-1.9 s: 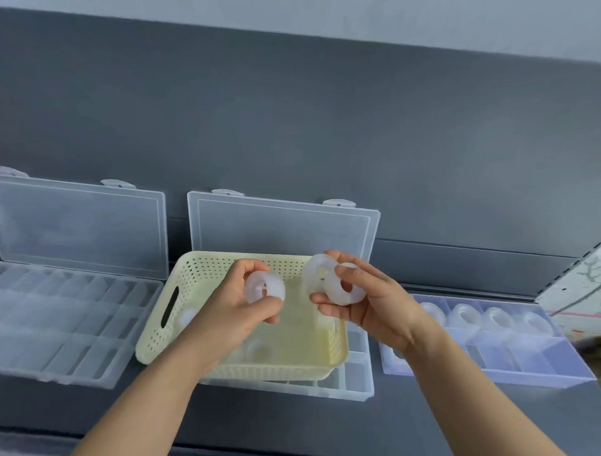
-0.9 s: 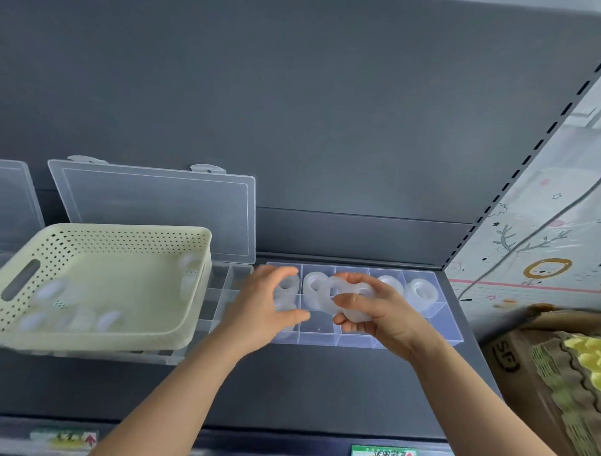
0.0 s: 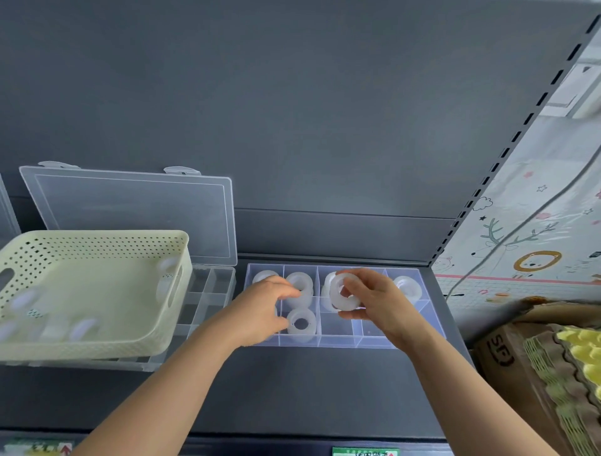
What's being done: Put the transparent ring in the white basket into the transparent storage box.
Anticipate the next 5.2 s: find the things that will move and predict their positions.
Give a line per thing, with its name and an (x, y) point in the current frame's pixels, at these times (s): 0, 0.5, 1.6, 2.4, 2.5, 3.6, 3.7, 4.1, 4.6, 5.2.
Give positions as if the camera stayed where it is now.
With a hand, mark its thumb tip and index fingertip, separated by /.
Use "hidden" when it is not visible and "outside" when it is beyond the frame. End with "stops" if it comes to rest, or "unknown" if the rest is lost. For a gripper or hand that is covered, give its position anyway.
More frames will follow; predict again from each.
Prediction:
transparent tape ring: (345, 291) (304, 311) (303, 318) stops
transparent tape ring: (165, 287) (165, 287) (165, 287) (18, 268) (6, 271) (43, 295) (20, 277) (80, 244) hidden hidden
transparent tape ring: hidden hidden hidden (18, 330) (18, 330) (41, 316) (29, 295) (108, 246) (319, 293) (338, 323)
transparent tape ring: (167, 265) (167, 265) hidden hidden hidden (117, 298) (112, 290) (190, 265) (369, 286) (368, 300)
left hand: (287, 315)/(302, 285) (266, 310)/(265, 290) (169, 299)/(181, 267) (26, 276)/(33, 243) (15, 280)/(23, 246) (59, 307)/(64, 301) (50, 288)/(46, 286) (120, 240)/(119, 244) (314, 278)/(311, 283) (330, 277)/(324, 284)
right hand: (347, 280)/(336, 282) (300, 297)/(301, 293) (175, 277)/(180, 258) (152, 274)/(153, 260) (142, 281)/(138, 269) (117, 287)/(114, 282) (113, 279)/(111, 275) (196, 257)/(197, 252) (381, 277)/(377, 276) (371, 289)/(374, 290)

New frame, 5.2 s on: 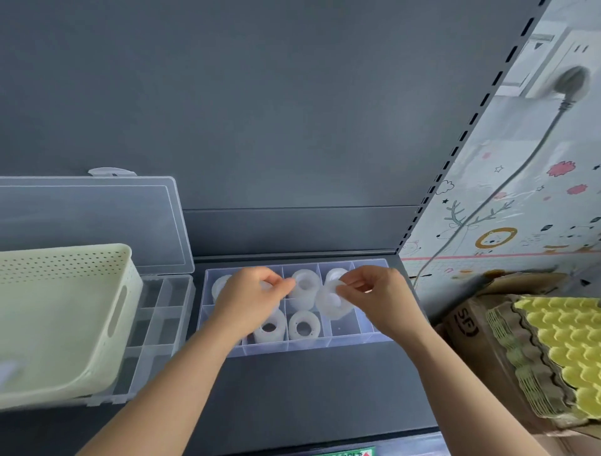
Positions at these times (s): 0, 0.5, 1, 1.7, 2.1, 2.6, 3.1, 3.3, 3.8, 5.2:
transparent tape ring: hidden (263, 285) (353, 296) (340, 321) hidden hidden hidden hidden hidden hidden
transparent tape ring: (334, 299) (304, 319) stops
transparent tape ring: hidden hidden hidden hidden hidden hidden outside outside outside (147, 286)
transparent tape ring: outside outside outside outside outside outside outside outside outside (249, 279)
transparent tape ring: outside outside outside outside outside outside outside outside outside (221, 283)
left hand: (294, 278)/(287, 286) (275, 302)/(264, 270) (308, 307)/(307, 287) (287, 295)/(285, 291) (80, 314)/(82, 300) outside outside outside outside (187, 298)/(174, 269)
right hand: (337, 287)/(340, 287) (309, 298)/(310, 305) (354, 285)/(355, 285) (327, 290)/(325, 285) (149, 292)/(158, 285) outside outside outside outside (225, 297)/(234, 273)

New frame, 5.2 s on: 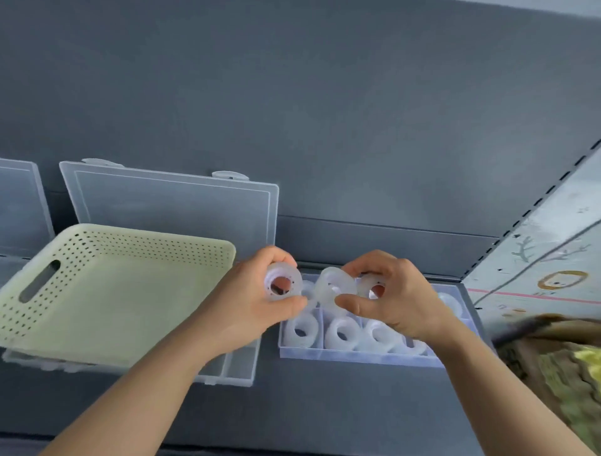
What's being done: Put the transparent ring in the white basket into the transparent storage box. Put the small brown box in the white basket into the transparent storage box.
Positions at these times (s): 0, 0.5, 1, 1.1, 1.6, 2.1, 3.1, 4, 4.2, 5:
cream perforated basket: (115, 296) (115, 296) (115, 296) (115, 296) (115, 296) (115, 296) (115, 296) (135, 296) (83, 280) outside
transparent tape ring: (283, 281) (426, 326) (421, 339) (421, 339) (421, 339) (421, 339) (421, 339) (421, 339) (421, 339) hidden
transparent tape ring: (373, 289) (536, 332) (498, 331) (496, 330) (514, 337) (474, 335) (462, 344) (462, 344) hidden hidden
transparent tape ring: (334, 288) (488, 311) (464, 332) (463, 330) (459, 338) (462, 347) hidden hidden hidden hidden
left hand: (308, 297)/(300, 269) (449, 347)/(436, 310) (448, 336)/(439, 299) (466, 341)/(461, 298) (472, 351)/(469, 316) (450, 360)/(430, 299) (330, 320)/(312, 305) (38, 311)/(6, 289) outside unknown
right hand: (335, 301)/(343, 281) (492, 319)/(499, 309) (466, 338)/(463, 311) (466, 341)/(459, 311) (512, 326)/(497, 315) (469, 324)/(464, 315) (367, 300)/(366, 291) (169, 319)/(204, 304) (128, 297)/(166, 273) outside

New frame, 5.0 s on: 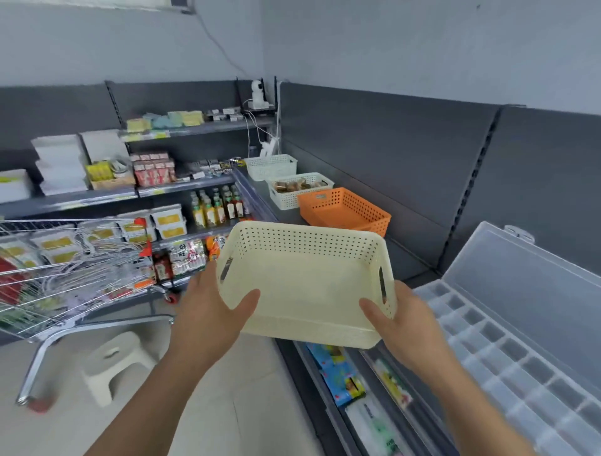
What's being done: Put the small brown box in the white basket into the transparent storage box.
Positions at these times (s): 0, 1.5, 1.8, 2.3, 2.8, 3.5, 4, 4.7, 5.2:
cream perforated basket: (305, 282) (251, 146) (255, 148) (265, 158) (266, 155) (266, 155) (266, 155) hidden hidden
white perforated basket of small boxes: (300, 190) (300, 190) (300, 190) (300, 190) (300, 190) (295, 188) (294, 170) (321, 243) (407, 302)
left hand: (257, 287)/(230, 258) (241, 154)/(242, 154) (243, 162)/(246, 164) (255, 171)/(256, 170) (270, 164)/(270, 162) (284, 175)/(278, 171) (284, 154)/(290, 151) (312, 218)/(324, 207) (405, 260)/(421, 254)
right hand: (364, 297)/(375, 286) (277, 149)/(286, 150) (280, 144)/(291, 147) (294, 164)/(304, 163) (297, 168)/(307, 165) (301, 188)/(294, 191) (294, 164)/(287, 175) (314, 252)/(303, 264) (414, 321)/(439, 350)

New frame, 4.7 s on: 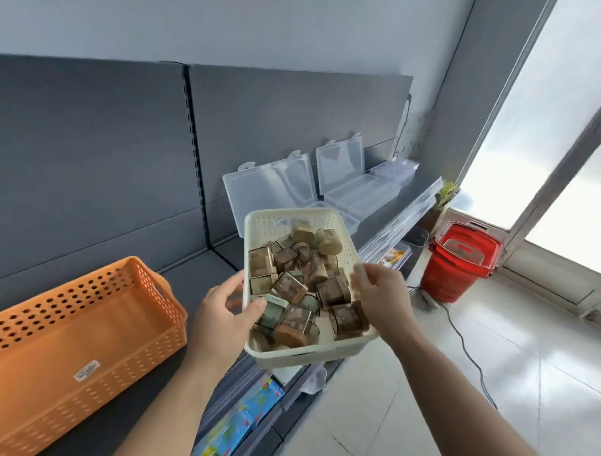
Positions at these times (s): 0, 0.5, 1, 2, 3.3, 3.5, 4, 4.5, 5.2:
white perforated basket of small boxes: (302, 287) (322, 241) (312, 232) (321, 212) stops
small orange-brown box: hidden hidden hidden (300, 211) (339, 189) (335, 194) stops
small olive-tan box: hidden hidden hidden (333, 200) (352, 178) (351, 180) (345, 185) (342, 191) (343, 192)
left hand: (262, 298)/(259, 269) (288, 228)/(294, 211) (287, 207)/(292, 196) (312, 211)/(294, 201) (340, 189)/(328, 180) (339, 195)/(327, 187) (340, 196)/(331, 196) (338, 191)/(330, 191) (331, 211)/(315, 204)
right hand: (358, 266)/(357, 291) (361, 224)/(365, 222) (356, 198)/(355, 206) (333, 199)/(322, 194) (354, 174)/(349, 171) (352, 176)/(348, 174) (344, 184)/(341, 182) (343, 193)/(336, 189) (335, 184)/(323, 181)

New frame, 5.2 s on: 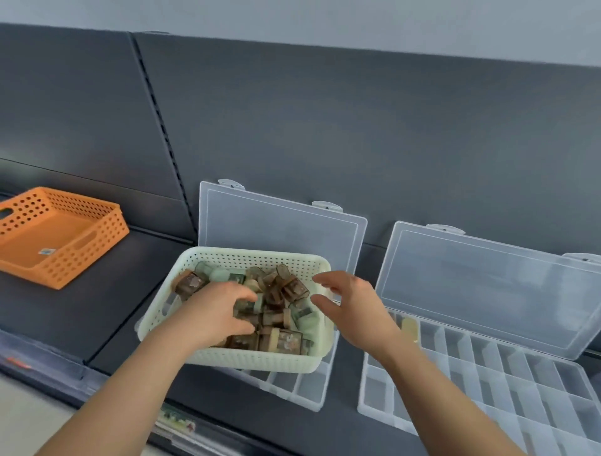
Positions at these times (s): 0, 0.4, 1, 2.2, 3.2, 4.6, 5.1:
small brown box: (294, 290) (275, 289) (308, 288) (468, 327) (453, 344) stops
small brown box: hidden (234, 277) (267, 262) (385, 302) (411, 316) (456, 343) (467, 348)
small brown box with tan base: hidden hidden (271, 274) (414, 316) (457, 321) (503, 352) (493, 350)
left hand: (257, 323)/(262, 291) (230, 267)/(241, 266) (277, 282)/(268, 260) (410, 324)/(400, 306) (454, 326)/(426, 323) (478, 356)/(456, 327) (467, 335)/(454, 315)
right hand: (312, 292)/(310, 273) (263, 297)/(279, 278) (309, 285)/(320, 267) (477, 336)/(477, 324) (458, 321)/(454, 315) (499, 358)/(496, 332) (468, 340)/(466, 315)

